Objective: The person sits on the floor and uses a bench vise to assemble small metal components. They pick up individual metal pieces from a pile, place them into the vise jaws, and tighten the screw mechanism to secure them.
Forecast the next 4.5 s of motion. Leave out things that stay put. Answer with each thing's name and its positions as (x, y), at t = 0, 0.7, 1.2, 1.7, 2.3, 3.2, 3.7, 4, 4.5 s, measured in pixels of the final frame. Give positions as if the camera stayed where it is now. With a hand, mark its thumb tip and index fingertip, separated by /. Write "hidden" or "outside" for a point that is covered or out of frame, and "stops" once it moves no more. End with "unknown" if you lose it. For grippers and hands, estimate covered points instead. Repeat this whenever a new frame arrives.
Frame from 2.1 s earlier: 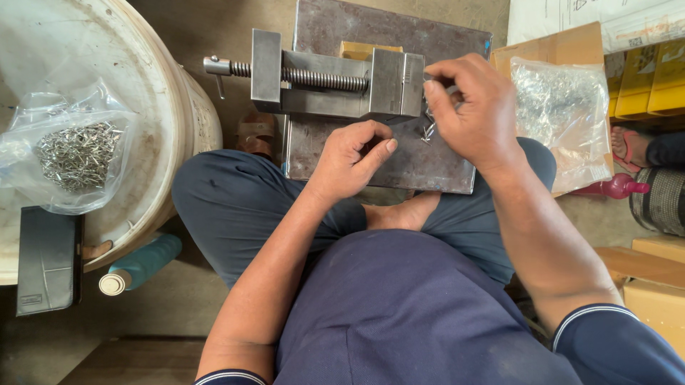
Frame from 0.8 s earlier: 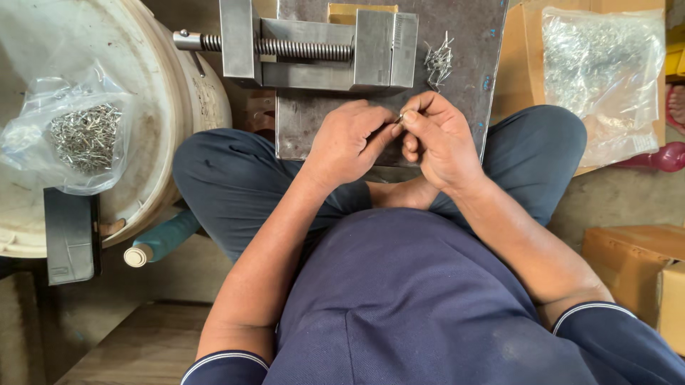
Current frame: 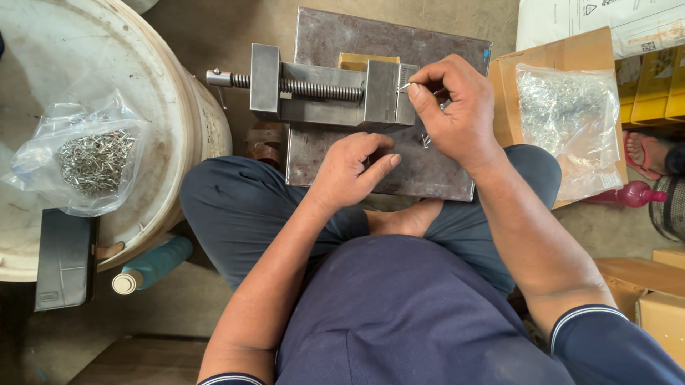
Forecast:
small metal pin: hidden hidden hidden (432, 136) (400, 155) (406, 98) (404, 93) (403, 93) (399, 102)
left hand: (396, 161)/(390, 148) (395, 160)/(389, 148) (397, 157)/(391, 147) (394, 158)/(389, 147) (398, 163)/(392, 162) (397, 158)/(392, 149) stops
right hand: (413, 87)/(418, 83) (440, 109)/(443, 102) (438, 141)/(440, 129) (436, 131)/(440, 129) (409, 153)/(411, 147) (415, 99)/(418, 97) (409, 94)/(413, 91) (409, 94)/(414, 91) (406, 104)/(407, 98)

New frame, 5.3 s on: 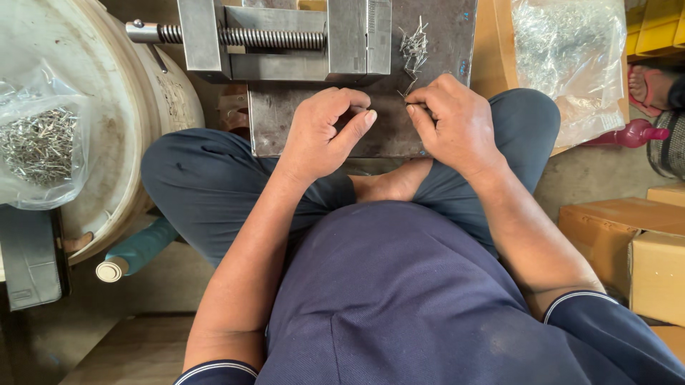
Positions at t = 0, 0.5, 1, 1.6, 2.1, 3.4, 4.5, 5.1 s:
small metal pin: (405, 99) (397, 101) (383, 114) (378, 52) hidden hidden hidden hidden
left hand: (372, 116)/(365, 108) (375, 120)/(372, 101) (376, 124)/(374, 118) (377, 122)/(372, 105) (376, 120)/(370, 105) (379, 124)/(369, 125) (375, 122)/(369, 114) (378, 122)/(370, 114)
right hand: (409, 107)/(412, 102) (406, 106)/(410, 106) (395, 112)/(392, 111) (386, 56)/(392, 51) (413, 41)/(414, 33) (393, 111)/(392, 109) (416, 70)/(418, 62) (408, 101)/(411, 97)

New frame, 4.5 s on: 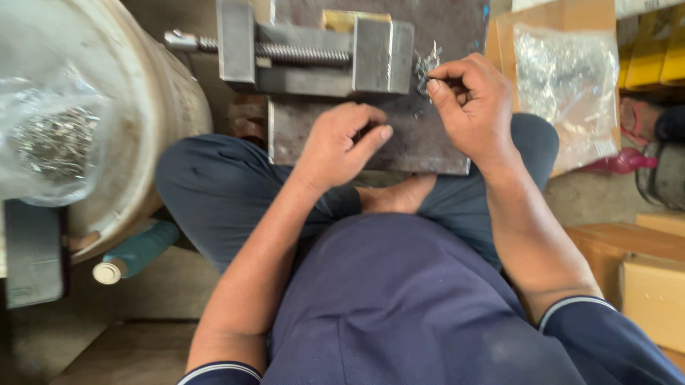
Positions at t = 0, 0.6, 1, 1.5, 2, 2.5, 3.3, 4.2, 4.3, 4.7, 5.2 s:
small metal pin: hidden hidden (401, 123) (394, 127) (395, 132) (394, 78) hidden hidden hidden hidden hidden
small metal pin: hidden hidden hidden hidden hidden hidden hidden (394, 131) (391, 132) (395, 82) (392, 79)
right hand: (427, 87)/(430, 80) (417, 116)/(421, 112) (412, 121)/(411, 122) (405, 124)/(404, 124) (403, 124)/(408, 119) (399, 76)/(405, 72) (440, 106)/(441, 98) (402, 132)/(399, 130) (399, 131)/(398, 127) (405, 83)/(410, 78) (404, 78)/(409, 73)

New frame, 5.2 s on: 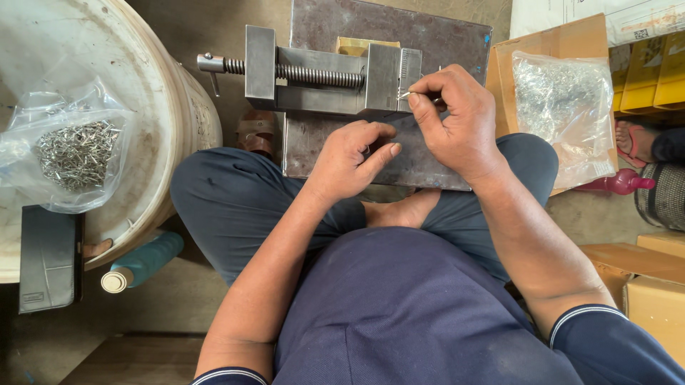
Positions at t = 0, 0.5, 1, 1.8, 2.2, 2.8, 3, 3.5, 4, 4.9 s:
small metal pin: hidden hidden hidden hidden hidden (415, 130) (405, 141) (400, 148) (413, 97) (408, 103)
left hand: (397, 149)/(392, 136) (397, 148)/(392, 137) (397, 148)/(393, 135) (395, 143)/(390, 131) (393, 143)/(389, 132) (401, 155)/(395, 136) (410, 169)/(397, 145) (406, 157)/(397, 153) (410, 162)/(400, 149) (405, 161)/(398, 146)
right hand: (414, 94)/(419, 90) (412, 95)/(416, 90) (431, 95)/(433, 86) (427, 130)/(429, 124) (434, 121)/(437, 113) (415, 131)/(416, 129) (413, 134)/(411, 134) (407, 148)/(403, 146) (424, 102)/(429, 95) (415, 102)/(419, 98)

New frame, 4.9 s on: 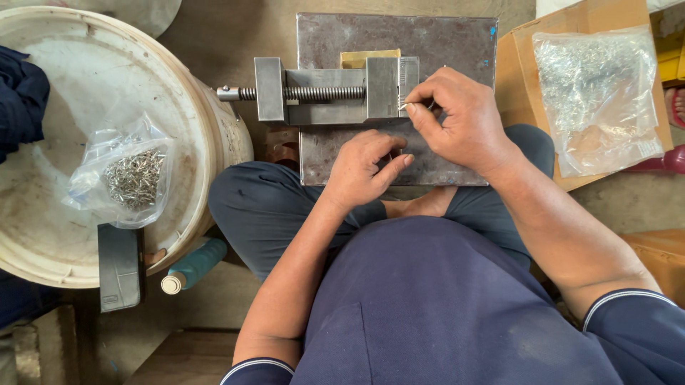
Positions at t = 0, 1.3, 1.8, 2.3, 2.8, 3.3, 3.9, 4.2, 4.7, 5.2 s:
small metal pin: hidden hidden hidden (429, 127) (406, 151) (413, 125) (401, 101) (399, 96) (399, 96) hidden
right hand: (410, 104)/(414, 100) (450, 124)/(451, 116) (437, 125)/(439, 122) (435, 133)/(436, 124) (418, 148)/(417, 151) (420, 127)/(424, 123) (405, 101)/(408, 96) (422, 99)/(423, 90) (431, 118)/(431, 93) (416, 114)/(410, 95)

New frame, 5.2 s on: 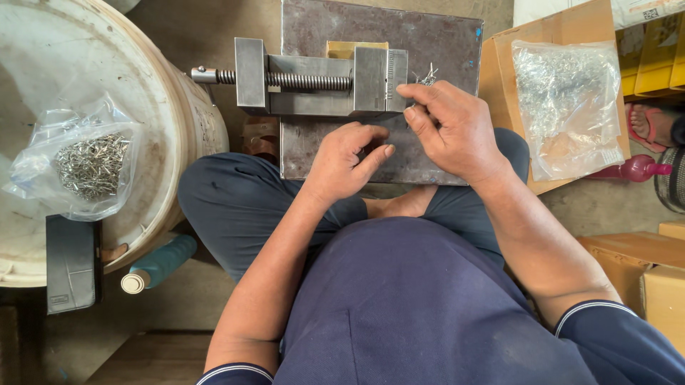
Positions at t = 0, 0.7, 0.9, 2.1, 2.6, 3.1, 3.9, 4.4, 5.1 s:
small metal pin: hidden hidden (410, 111) (394, 91) hidden hidden hidden hidden hidden
small metal pin: hidden hidden hidden hidden hidden (426, 113) (394, 143) (396, 104) (394, 100)
left hand: (391, 150)/(385, 137) (390, 150)/(385, 137) (392, 150)/(385, 137) (393, 151)/(387, 138) (394, 151)/(387, 139) (391, 151)/(386, 137) (392, 151)/(383, 153) (391, 152)/(386, 141) (391, 151)/(385, 143)
right hand: (410, 108)/(405, 87) (418, 120)/(418, 112) (412, 118)/(414, 115) (404, 88)/(409, 85) (404, 91)/(405, 84) (433, 118)/(434, 111) (403, 139)/(401, 141) (403, 106)/(410, 102) (397, 101)/(403, 97)

